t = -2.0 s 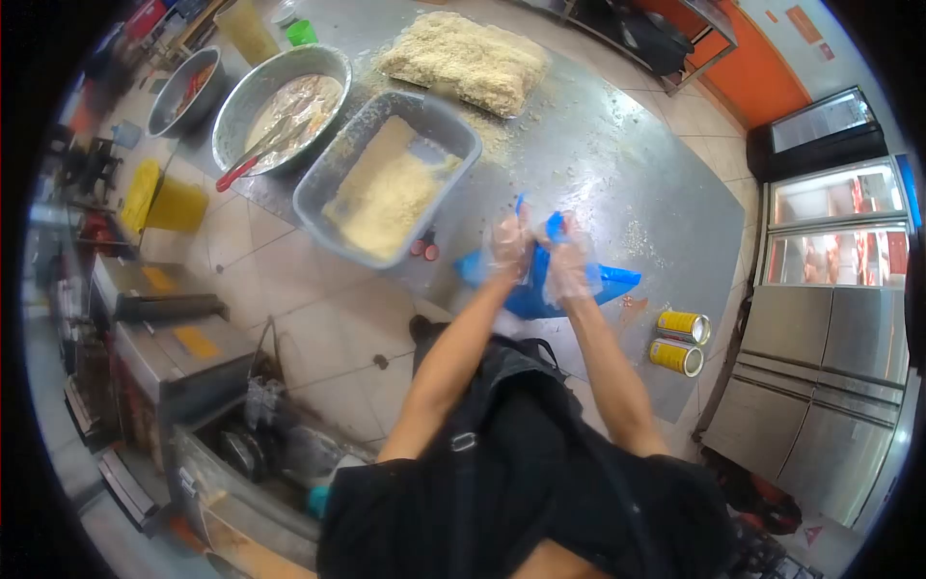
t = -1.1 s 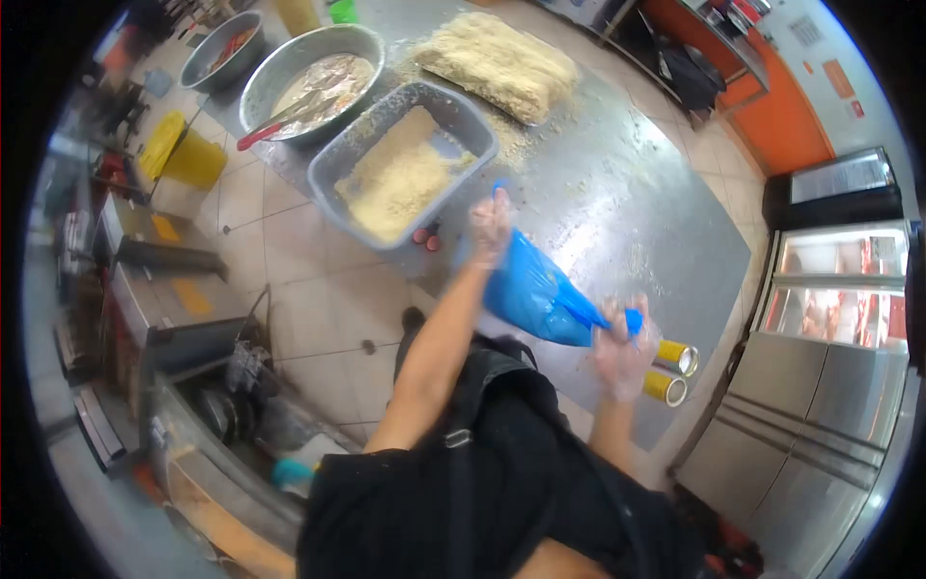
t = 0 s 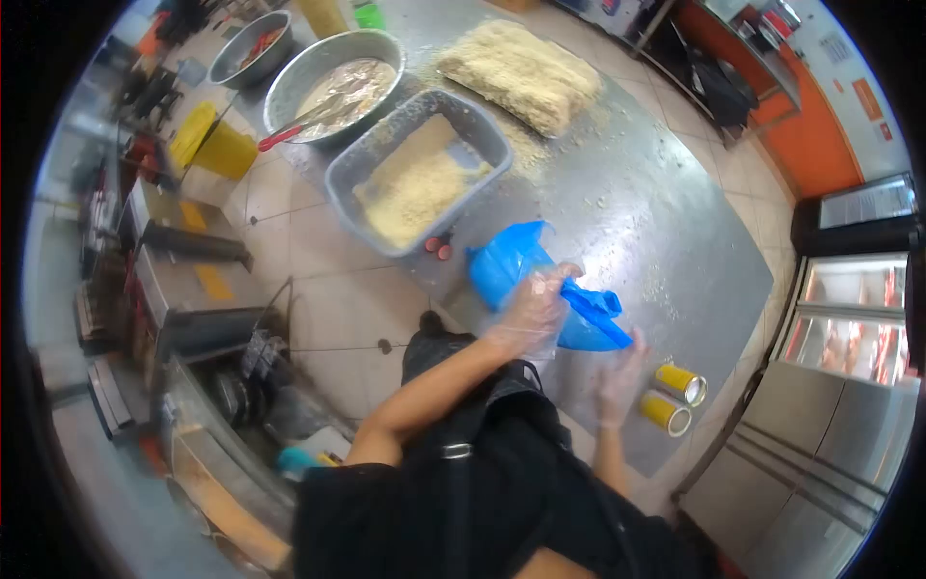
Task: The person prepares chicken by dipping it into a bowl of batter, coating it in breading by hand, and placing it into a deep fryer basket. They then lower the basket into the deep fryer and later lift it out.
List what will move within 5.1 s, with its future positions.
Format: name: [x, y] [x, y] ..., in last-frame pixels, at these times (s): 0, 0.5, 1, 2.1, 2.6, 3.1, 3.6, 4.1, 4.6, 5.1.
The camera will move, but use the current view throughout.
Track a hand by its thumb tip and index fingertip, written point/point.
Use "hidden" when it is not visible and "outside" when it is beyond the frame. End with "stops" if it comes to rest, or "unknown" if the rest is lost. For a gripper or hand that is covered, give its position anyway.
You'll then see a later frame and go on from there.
blue plastic bag of breading: [528, 275] [514, 222] [446, 151] [494, 165] [528, 149] [503, 149] [512, 134] [515, 175] [534, 209] [541, 205]
left hand: [557, 288]/[577, 272] [533, 210]/[550, 183] [417, 114]/[401, 94] [407, 120]/[410, 118] [432, 100]/[438, 102] [407, 125]/[415, 133] [436, 105]/[447, 117] [499, 114]/[512, 102] [580, 219]/[585, 194] [568, 241]/[577, 221]
right hand: [608, 352]/[630, 326] [582, 270]/[592, 252] [465, 111]/[473, 110] [553, 204]/[569, 203] [608, 182]/[626, 175] [584, 175]/[612, 148] [597, 143]/[640, 136] [614, 245]/[615, 228] [566, 271]/[547, 257] [611, 312]/[595, 299]

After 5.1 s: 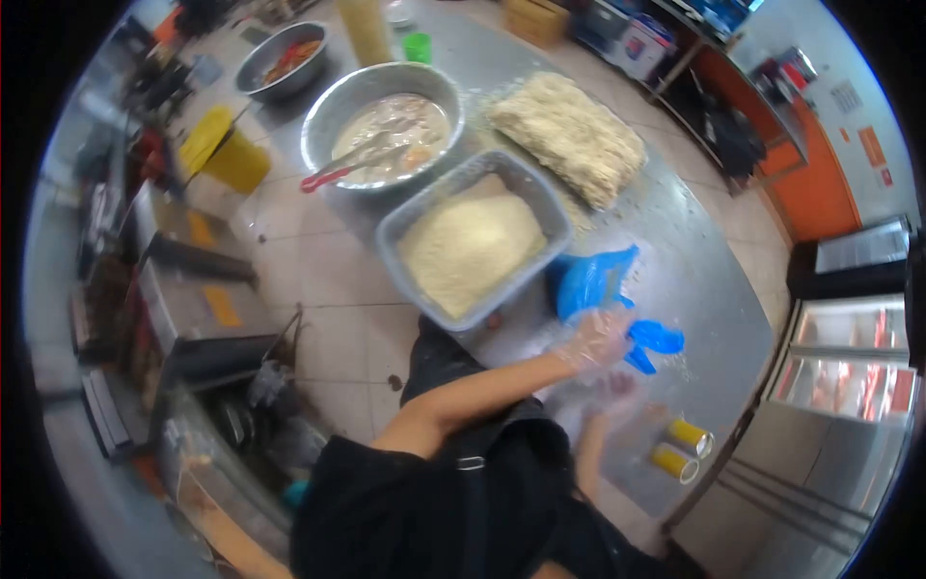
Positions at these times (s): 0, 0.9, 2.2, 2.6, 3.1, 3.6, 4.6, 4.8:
battered chicken piece: hidden hidden [385, 142] [380, 135] [444, 143] [453, 211] [462, 217] [466, 214]
left hand: [625, 331]/[634, 314] [348, 164]/[334, 166] [331, 155]/[323, 164] [301, 150]/[301, 166] [311, 160]/[315, 175] [309, 170]/[304, 178] [429, 218]/[454, 237] [424, 212]/[435, 240]
right hand: [644, 384]/[628, 369] [620, 251]/[654, 253] [585, 257]/[612, 260] [587, 267]/[609, 272] [575, 261]/[602, 263] [515, 216]/[524, 218] [492, 230]/[492, 237] [494, 209]/[503, 220]

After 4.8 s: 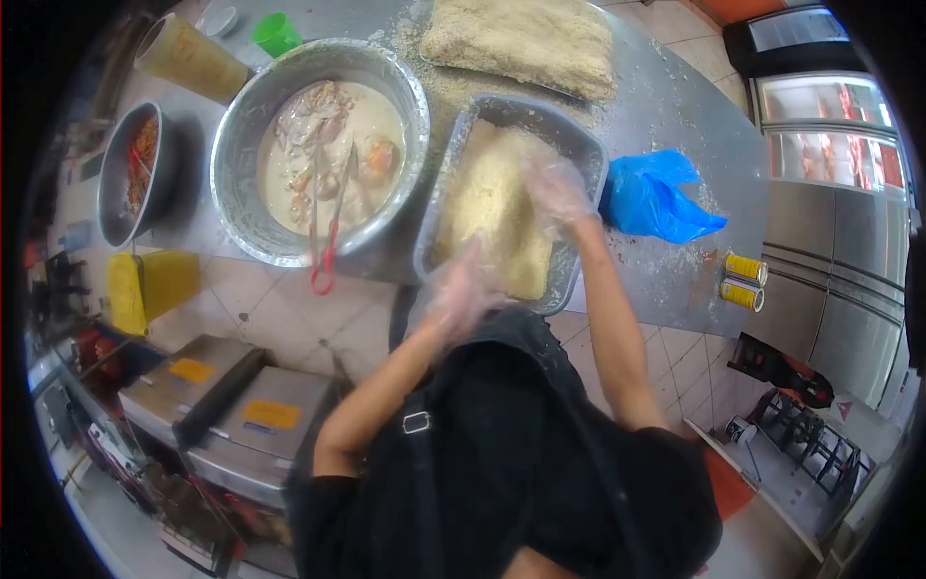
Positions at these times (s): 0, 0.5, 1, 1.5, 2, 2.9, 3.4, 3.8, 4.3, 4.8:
battered chicken piece: [504, 197] [500, 181] [497, 166] hidden hidden [523, 176] [523, 228] [522, 257] [504, 182] [530, 180]
left hand: [470, 231]/[481, 241] [448, 245]/[459, 243] [463, 245]/[462, 233] [457, 245]/[386, 213] [494, 248]/[460, 201] [466, 242]/[441, 208] [484, 257]/[474, 257] [517, 223]/[497, 237] [478, 226]/[466, 219] [482, 243]/[463, 222]
right hand: [528, 173]/[535, 175] [515, 196]/[528, 188] [472, 146]/[496, 119] [452, 184]/[483, 148] [471, 175]/[499, 139] [534, 188]/[536, 161] [515, 245]/[517, 237] [539, 227]/[516, 235] [471, 153]/[504, 118] [504, 179]/[515, 138]

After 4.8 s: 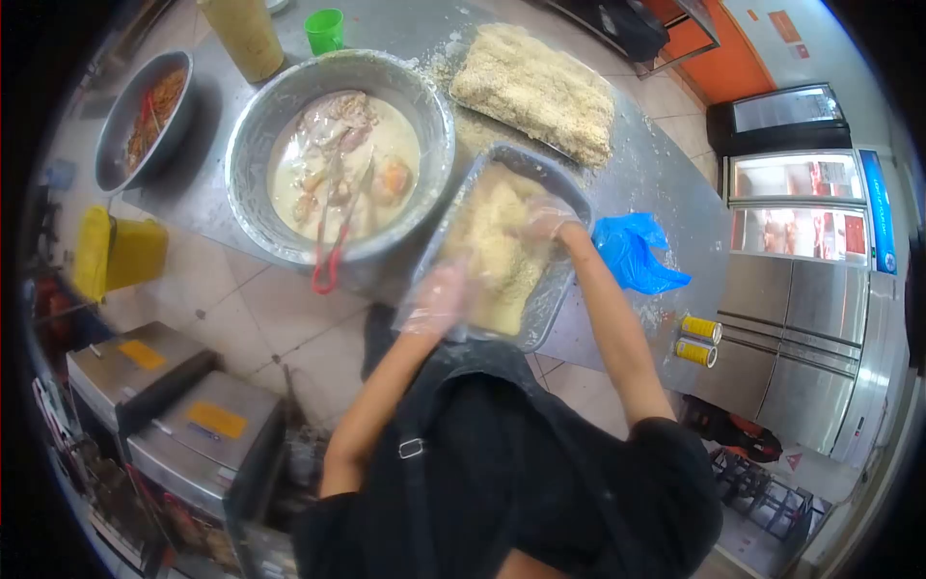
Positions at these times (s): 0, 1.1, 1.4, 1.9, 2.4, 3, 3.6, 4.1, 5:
red-handled metal tongs: [337, 224] [337, 224] [337, 224] [313, 208] [306, 187] [301, 211] [265, 239] [388, 251] [332, 227]
battered chicken piece: [530, 226] [567, 122] [571, 118] hidden hidden hidden hidden hidden hidden
battered chicken piece: hidden hidden hidden hidden hidden [329, 180] [327, 180] [483, 200] [500, 242]
left hand: [481, 275]/[465, 253] [382, 223]/[360, 191] [342, 243]/[320, 231] [312, 238]/[305, 243] [292, 228]/[287, 233] [275, 242]/[270, 249] [235, 290]/[239, 329] [344, 304]/[342, 330] [494, 267]/[474, 259]
right hand: [506, 222]/[519, 187] [557, 125]/[572, 116] [559, 121]/[574, 111] [587, 124]/[595, 114] [589, 150]/[584, 137] [578, 162]/[578, 147] [581, 172]/[583, 153] [586, 180]/[586, 162] [514, 285]/[518, 286]

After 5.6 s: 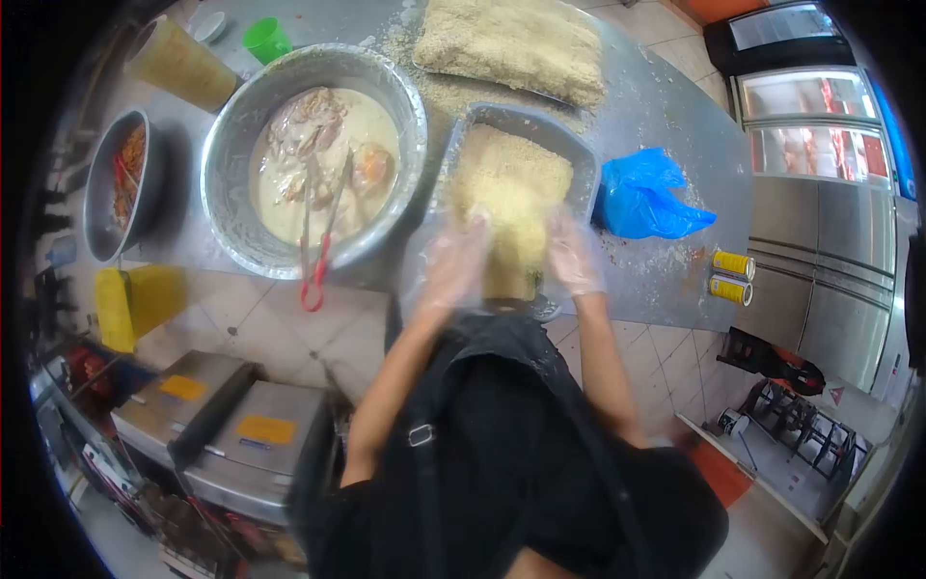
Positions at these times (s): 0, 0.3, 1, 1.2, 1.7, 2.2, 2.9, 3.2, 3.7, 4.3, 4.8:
battered chicken piece: [510, 195] [516, 189] [517, 212] [520, 204] [509, 260] [517, 266] [510, 211] [506, 185] [535, 195] [559, 10] [525, 43]
left hand: [483, 218]/[470, 229] [491, 261]/[473, 273] [488, 270]/[475, 282] [486, 269]/[470, 277] [461, 239]/[445, 243] [509, 237]/[489, 243] [460, 254]/[457, 251] [462, 264]/[459, 253] [482, 262]/[462, 262] [482, 261]/[461, 263] [489, 261]/[473, 256]
right hand: [541, 217]/[543, 210] [489, 168]/[508, 148] [501, 203]/[520, 177] [508, 223]/[521, 199] [503, 225]/[510, 220] [519, 243]/[510, 243] [456, 178]/[480, 143] [477, 185]/[497, 138] [531, 216]/[528, 177] [551, 19]/outside [503, 52]/[520, 35]

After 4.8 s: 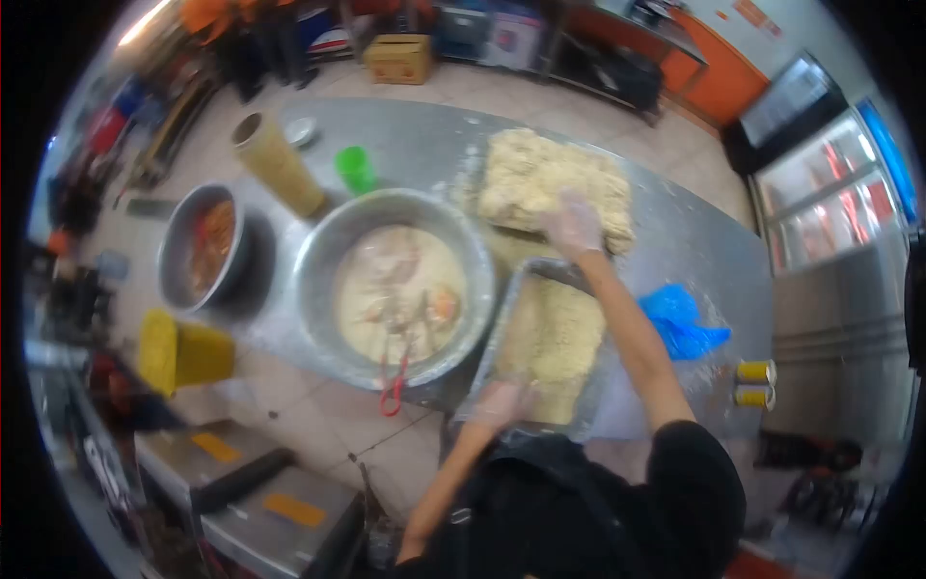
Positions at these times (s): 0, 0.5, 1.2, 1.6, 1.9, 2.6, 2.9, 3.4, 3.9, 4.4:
red-handled metal tongs: [398, 362] [384, 325] [378, 356] [370, 340] [348, 347] [346, 351] [401, 364] [420, 352] [398, 339] [398, 339]
battered chicken piece: hidden hidden hidden [396, 316] [386, 315] [401, 316] [464, 320] [547, 371] [547, 371] [547, 357]
left hand: [536, 390]/[522, 386] [390, 349]/[369, 342] [378, 393]/[356, 392] [355, 373]/[345, 377] [330, 381]/[329, 386] [325, 386]/[326, 396] [369, 406]/[366, 410] [423, 392]/[405, 391] [524, 357]/[510, 362] [529, 384]/[519, 367]
right hand: [552, 211]/[564, 194] [573, 202]/[570, 183] [622, 246]/[611, 227] [605, 248]/[590, 235] [603, 254]/[589, 241] [608, 261]/[592, 249] [623, 262]/[605, 249] [574, 292]/[576, 304] [539, 294]/[542, 305] [534, 329]/[538, 314]

